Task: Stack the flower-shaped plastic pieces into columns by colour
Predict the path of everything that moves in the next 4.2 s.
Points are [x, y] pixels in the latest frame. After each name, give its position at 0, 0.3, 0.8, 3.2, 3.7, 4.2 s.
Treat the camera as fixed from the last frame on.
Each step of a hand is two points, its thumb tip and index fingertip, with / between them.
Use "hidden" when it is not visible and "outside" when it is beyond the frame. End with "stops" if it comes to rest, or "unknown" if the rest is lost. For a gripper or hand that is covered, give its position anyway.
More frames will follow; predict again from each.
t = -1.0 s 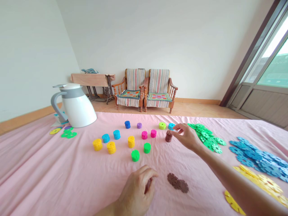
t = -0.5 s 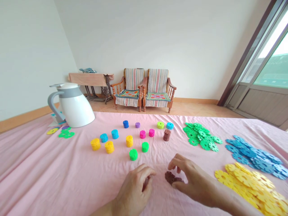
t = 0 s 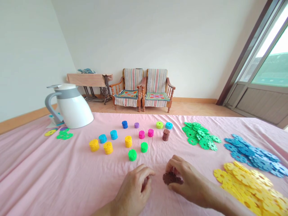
brown flower-shaped piece: [168, 178] [168, 177] [168, 158] [168, 131] stops
left hand: [147, 180]/[157, 177] [148, 179]/[157, 178] [147, 182]/[157, 181] [169, 131]/[173, 129] [166, 130]/[173, 131] [165, 131]/[166, 128]
right hand: [177, 186]/[171, 180] [176, 185]/[170, 179] [171, 161]/[169, 159] unknown

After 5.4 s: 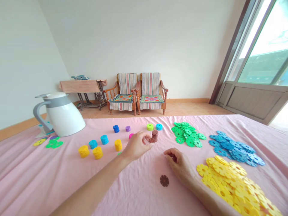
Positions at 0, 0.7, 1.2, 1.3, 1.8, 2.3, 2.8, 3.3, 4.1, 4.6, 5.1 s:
brown flower-shaped piece: [152, 140] [155, 132] [155, 132] [155, 132] hidden hidden hidden hidden hidden hidden hidden
brown flower-shaped piece: [164, 181] [164, 181] [164, 180] [164, 180] [155, 138] [154, 130] stops
left hand: [152, 144]/[153, 141] [155, 133]/[156, 129] [163, 189]/[167, 182] [164, 188]/[168, 184] [155, 143]/[158, 140] [155, 133]/[156, 131] [151, 146]/[154, 134] [153, 150]/[154, 141] [153, 149]/[156, 141] [153, 152]/[152, 138] [157, 188]/[164, 174]
right hand: [168, 157]/[164, 156] [168, 157]/[165, 157] [169, 157]/[165, 156] [169, 157]/[165, 156] [169, 158]/[164, 157] [169, 157]/[164, 157] [168, 154]/[163, 151] [162, 141]/[157, 136] [161, 143]/[156, 137] [164, 142]/[160, 135] [165, 164]/[157, 155]

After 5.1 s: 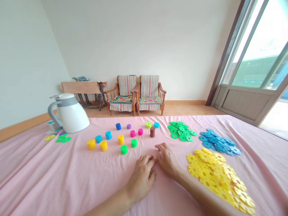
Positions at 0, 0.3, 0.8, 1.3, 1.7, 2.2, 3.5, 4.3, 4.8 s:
pile of yellow flower-shaped pieces: [216, 175] [216, 175] [216, 175] [216, 175] [216, 175] [216, 175] [203, 172] [195, 175] [195, 175]
yellow flower-shaped piece: hidden hidden hidden hidden hidden hidden [248, 197] [248, 197] [205, 176]
left hand: [153, 172]/[159, 161] [153, 172]/[160, 163] [152, 175]/[159, 162] [147, 178]/[157, 164] [150, 180]/[158, 164] [152, 170]/[158, 166] [150, 166]/[153, 166] [169, 178]/[168, 169] [176, 183]/[176, 175]
right hand: [160, 155]/[154, 148] [160, 157]/[154, 155] [159, 157]/[153, 157] [161, 163]/[153, 158] [161, 163]/[152, 159] [161, 162]/[153, 161] [193, 159]/[191, 146] [191, 142]/[185, 141] [191, 146]/[186, 145]

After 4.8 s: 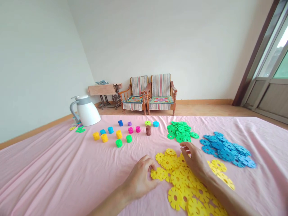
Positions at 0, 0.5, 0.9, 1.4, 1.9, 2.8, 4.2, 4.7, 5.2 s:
pile of yellow flower-shaped pieces: [189, 181] [189, 181] [189, 181] [189, 181] [189, 181] [197, 185] [169, 172] stops
yellow flower-shaped piece: [157, 174] [153, 173] [131, 151] [132, 151] [132, 148] [129, 151] stops
left hand: [157, 182]/[157, 173] [156, 181]/[156, 172] [132, 156]/[134, 151] [130, 157]/[135, 149] [130, 156]/[135, 150] [141, 167]/[144, 166] [145, 165]/[149, 155] [147, 166]/[150, 156] [145, 164]/[146, 154]
right hand: [183, 148]/[180, 147] [183, 149]/[180, 148] [183, 150]/[180, 148] [183, 151]/[180, 150] [180, 154]/[178, 152] [206, 175]/[208, 158] [180, 143]/[180, 142] [179, 144]/[178, 142] [180, 146]/[179, 143]

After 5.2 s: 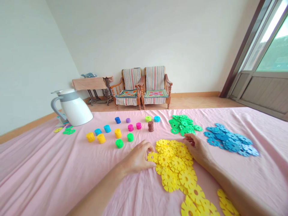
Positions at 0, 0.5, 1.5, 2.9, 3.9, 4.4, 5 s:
yellow flower-shaped piece: [153, 157] [135, 151] [135, 152] [136, 152] hidden hidden hidden
yellow flower-shaped piece: hidden hidden hidden [137, 145] [136, 152] stops
left hand: [153, 163]/[153, 153] [135, 156]/[136, 149] [135, 158]/[137, 151] [136, 150]/[138, 144] [136, 150]/[139, 144] [162, 147]/[161, 140] [167, 141]/[164, 137]

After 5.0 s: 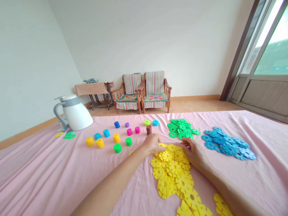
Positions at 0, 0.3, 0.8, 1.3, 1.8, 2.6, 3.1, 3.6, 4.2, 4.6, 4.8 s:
yellow flower-shaped piece: [162, 145] [150, 140] [134, 154] [133, 155] hidden hidden hidden hidden hidden hidden hidden
yellow flower-shaped piece: hidden [158, 148] [158, 148] [158, 148] [158, 148] [158, 148] [135, 152] [133, 155] stops
left hand: [164, 146]/[161, 142] [152, 145]/[151, 139] [132, 159]/[136, 154] [133, 160]/[136, 153] [158, 151]/[159, 148] [158, 154]/[159, 147] [134, 157]/[137, 151] [131, 159]/[135, 154] [152, 160]/[156, 154] [156, 158]/[161, 158] [156, 159]/[161, 157]

